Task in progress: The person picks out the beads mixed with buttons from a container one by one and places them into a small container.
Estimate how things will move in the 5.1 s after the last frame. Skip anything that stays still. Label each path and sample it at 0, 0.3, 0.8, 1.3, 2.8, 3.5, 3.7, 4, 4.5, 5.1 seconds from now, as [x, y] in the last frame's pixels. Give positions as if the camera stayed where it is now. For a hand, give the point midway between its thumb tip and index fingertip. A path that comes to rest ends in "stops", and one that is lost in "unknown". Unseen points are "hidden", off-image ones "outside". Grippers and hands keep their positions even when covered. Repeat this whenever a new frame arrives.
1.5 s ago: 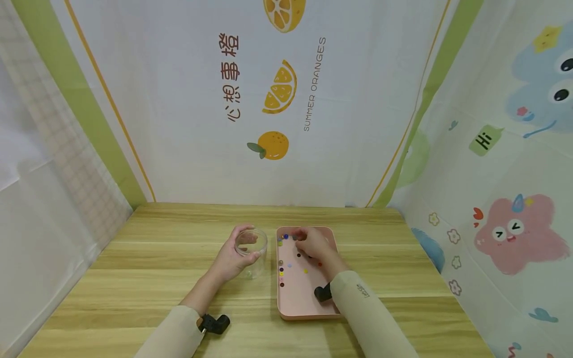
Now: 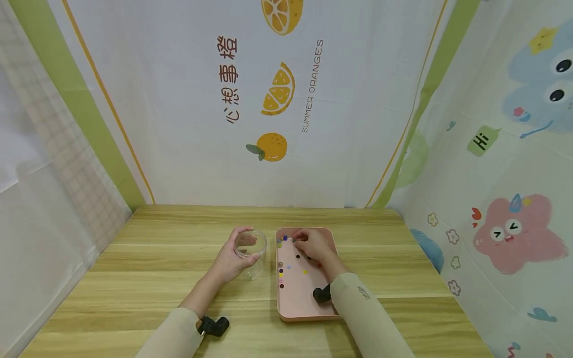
translucent blue-green bead: [292, 239] [293, 238] [296, 233] [298, 227] [290, 218] [279, 218] [277, 218] [273, 218] [266, 222] [257, 227]
right hand: [290, 241] [290, 239] [292, 232] [296, 227] [286, 219] [274, 220] [272, 219] [268, 222] [261, 225] [253, 229]

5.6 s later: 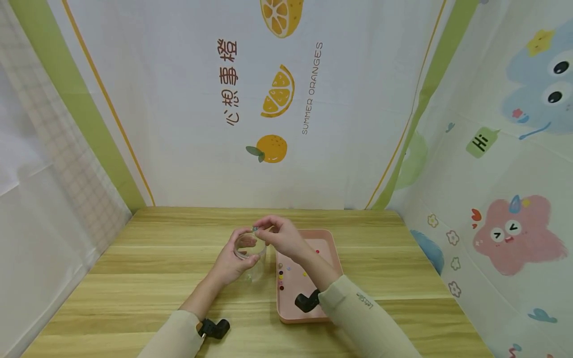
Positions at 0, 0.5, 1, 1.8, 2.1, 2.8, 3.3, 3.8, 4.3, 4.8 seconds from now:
right hand: [250, 231] [249, 232] [256, 224] [273, 221] [278, 220] [291, 216] [289, 222] [282, 230] [279, 238] [276, 244]

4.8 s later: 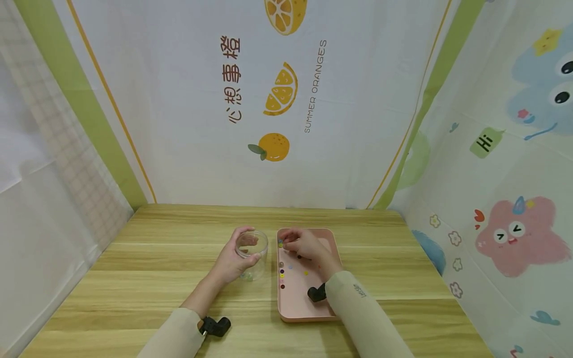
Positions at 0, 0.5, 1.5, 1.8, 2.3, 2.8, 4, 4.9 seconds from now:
translucent yellow-green bead: [280, 245] [280, 245] [281, 246] [282, 247] [283, 246] [285, 237] [297, 219] [292, 213]
right hand: [277, 243] [276, 247] [276, 248] [276, 248] [277, 246] [278, 237] [291, 219] [287, 214]

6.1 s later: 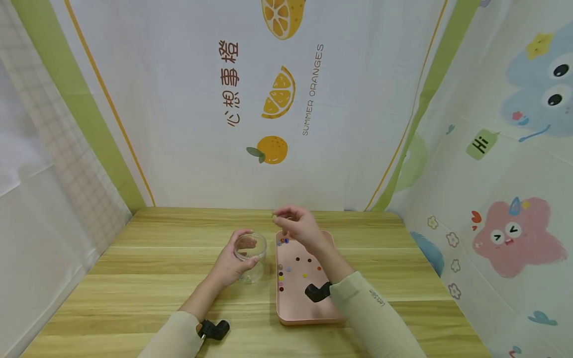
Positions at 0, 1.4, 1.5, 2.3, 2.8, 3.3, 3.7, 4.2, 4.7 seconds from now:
translucent yellow-green bead: [274, 217] [255, 230] [255, 231] hidden hidden hidden hidden hidden hidden
right hand: [270, 219] [250, 233] [250, 234] [262, 221] [275, 221] [285, 222] [290, 224] [293, 228] [287, 236]

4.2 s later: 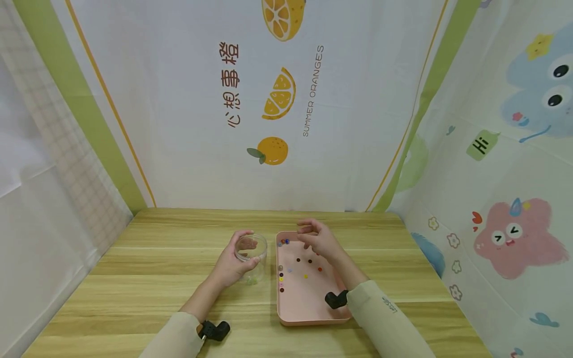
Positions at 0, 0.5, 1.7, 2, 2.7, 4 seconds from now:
translucent gray-brown bead: [280, 267] [280, 267] [280, 267] [280, 267] [281, 267] [284, 252]
right hand: [293, 229] [287, 237] [277, 266] [277, 269] [276, 269] [280, 256]

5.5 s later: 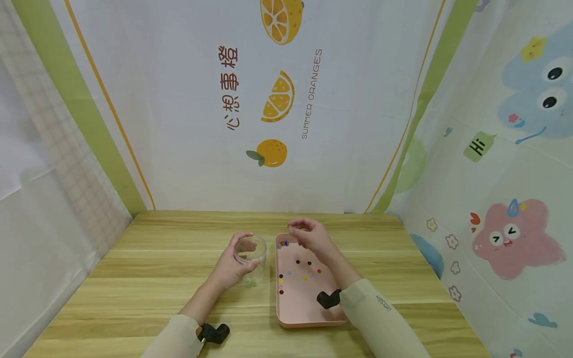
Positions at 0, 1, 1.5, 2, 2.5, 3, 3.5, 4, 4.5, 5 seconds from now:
translucent gray-brown bead: [289, 228] [270, 224] [260, 230] hidden hidden hidden hidden hidden hidden hidden
right hand: [284, 228] [265, 227] [255, 232] [254, 234] [267, 231] [279, 231] [289, 230] [293, 231] [291, 234] [284, 239]

